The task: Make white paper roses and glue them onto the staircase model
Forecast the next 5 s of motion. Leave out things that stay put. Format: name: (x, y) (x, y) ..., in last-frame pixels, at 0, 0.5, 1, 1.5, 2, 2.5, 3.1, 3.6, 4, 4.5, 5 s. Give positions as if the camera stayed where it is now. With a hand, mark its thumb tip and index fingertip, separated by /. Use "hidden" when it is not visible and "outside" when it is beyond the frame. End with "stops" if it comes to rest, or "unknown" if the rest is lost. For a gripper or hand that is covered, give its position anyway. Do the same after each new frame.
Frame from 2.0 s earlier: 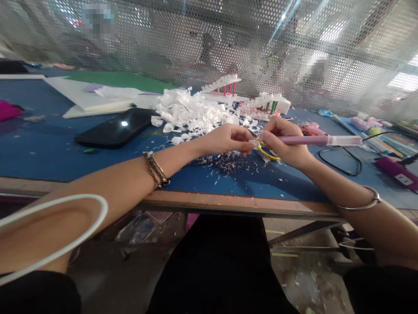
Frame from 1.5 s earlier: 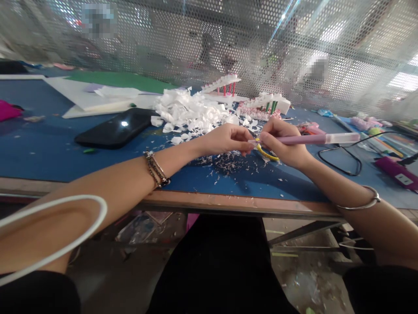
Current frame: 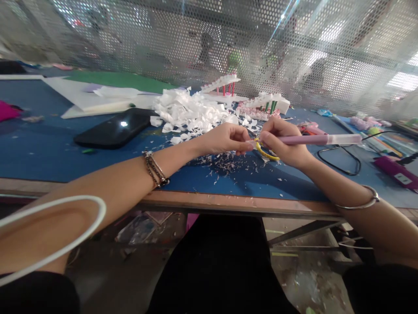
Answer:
pink marker pen: (306, 140) (304, 141) (284, 144) (247, 153) stops
small white paper rose: (251, 143) (251, 144) (251, 149) (249, 145) (251, 143) (255, 135) (255, 131) (257, 132) (254, 137) (250, 129) (249, 108)
translucent marker cap: (345, 139) (342, 139) (296, 160) (250, 164) stops
left hand: (256, 150)/(247, 149) (255, 151)/(247, 149) (249, 153)/(254, 149) (250, 151)/(248, 144) (252, 149)/(251, 141) (254, 137)/(258, 133) (257, 133)/(249, 134) (259, 139)/(255, 125) (258, 143)/(256, 136) (251, 134)/(254, 130) (253, 108)/(253, 107)
right hand: (261, 134)/(268, 141) (257, 138)/(264, 143) (268, 133)/(267, 130) (259, 139)/(254, 133) (251, 144)/(255, 134) (256, 137)/(260, 129) (258, 133)/(263, 126) (259, 132)/(265, 127) (254, 138)/(262, 138) (305, 92)/(305, 101) (316, 140)/(323, 143)

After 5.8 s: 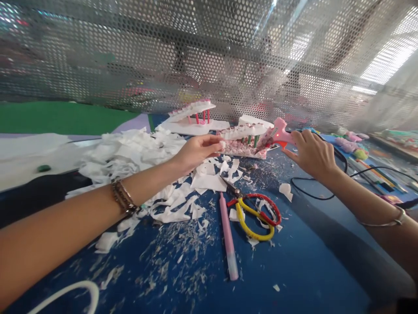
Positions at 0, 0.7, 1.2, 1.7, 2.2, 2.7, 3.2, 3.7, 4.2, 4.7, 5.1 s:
small white paper rose: (223, 145) (223, 147) (223, 147) (224, 146) (227, 146) (236, 149) (239, 160) hidden hidden hidden hidden
pink hot glue gun: (281, 135) (276, 136) (276, 136) (292, 133) (309, 157) stops
rose-covered staircase model with green pillars: (247, 140) (247, 140) (247, 140) (247, 140) (247, 140) (245, 144) (245, 155) stops
left hand: (225, 145)/(225, 144) (224, 147)/(226, 144) (224, 147)/(226, 145) (223, 144)/(225, 144) (227, 145)/(227, 143) (239, 153)/(238, 148) (238, 166)/(241, 159) (238, 169)/(239, 169) (237, 169)/(239, 170) (232, 174)/(238, 170) (233, 174)/(240, 167)
right hand: (284, 149)/(292, 138) (284, 147)/(289, 139) (285, 146)/(290, 140) (296, 148)/(307, 138) (299, 140)/(304, 131) (260, 138)/(254, 131) (260, 150)/(259, 143) stops

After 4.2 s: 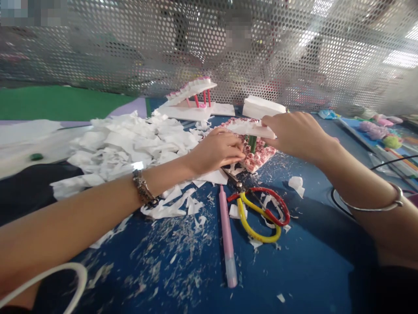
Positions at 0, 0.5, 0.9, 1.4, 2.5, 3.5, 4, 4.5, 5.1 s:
rose-covered staircase model with green pillars: (250, 144) (250, 144) (250, 145) (247, 146) (249, 109) (245, 138) (245, 122) (247, 143) (249, 135)
left hand: (240, 159)/(243, 160) (234, 164)/(242, 160) (235, 165)/(244, 156) (234, 161)/(243, 159) (221, 116)/(218, 114) (231, 128)/(230, 128) (233, 125)/(230, 126) unknown
right hand: (263, 136)/(267, 128) (266, 136)/(268, 128) (266, 138)/(268, 128) (265, 136)/(270, 129) (298, 101)/(289, 87) (305, 97)/(289, 81) (283, 92)/(272, 99) (266, 108)/(274, 90) (280, 101)/(278, 78)

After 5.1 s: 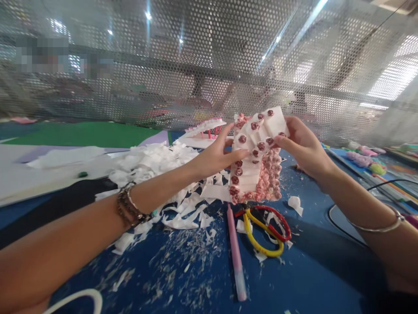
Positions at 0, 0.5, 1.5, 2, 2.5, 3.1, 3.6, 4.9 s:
rose-covered staircase model with green pillars: (257, 157) (259, 153) (255, 160) (235, 176) (236, 194) (243, 182) (223, 204) (264, 192)
left hand: (250, 150)/(234, 123) (235, 119)/(226, 107) (237, 137)/(240, 128) (227, 143)/(232, 144) (234, 154)/(239, 154) (217, 188)/(221, 174) (193, 197)/(196, 195) (203, 204)/(207, 190)
right hand: (274, 138)/(272, 124) (283, 134)/(276, 117) (271, 140)/(261, 122) (263, 150)/(261, 137) (264, 161)/(258, 157) (284, 172)/(284, 172) (267, 199)/(265, 191) (294, 183)/(295, 191)

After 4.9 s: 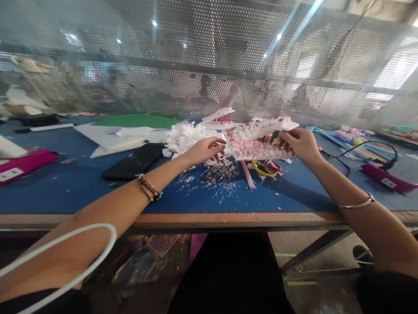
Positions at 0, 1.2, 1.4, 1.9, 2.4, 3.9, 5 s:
rose-covered staircase model with green pillars: (263, 140) (281, 121) (281, 121) (286, 119) (282, 126) (258, 155) (258, 155)
small rectangular piece of white paper: hidden hidden hidden (238, 153) (233, 134) hidden hidden
left hand: (226, 148)/(226, 146) (263, 177)/(266, 176) (267, 172)/(266, 175) (239, 154)/(239, 152) (228, 141)/(227, 137) (247, 188)/(248, 191) unknown
right hand: (281, 134)/(282, 141) (300, 119)/(299, 127) (300, 119)/(299, 127) (306, 118)/(303, 123) (299, 125)/(296, 129) unknown

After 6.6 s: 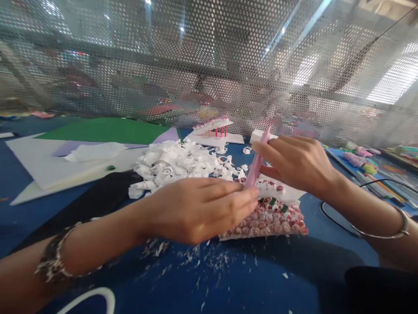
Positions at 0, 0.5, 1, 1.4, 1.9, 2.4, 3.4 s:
pink marker pen: (256, 164) (314, 179) (341, 161) hidden hidden hidden outside
translucent marker cap: hidden (296, 221) (289, 254) (282, 285) (284, 311) outside outside
left hand: (230, 223)/(252, 215) (285, 227)/(284, 209) unknown
right hand: (254, 161)/(256, 153) (297, 176)/(302, 177) (336, 141)/(341, 162) unknown

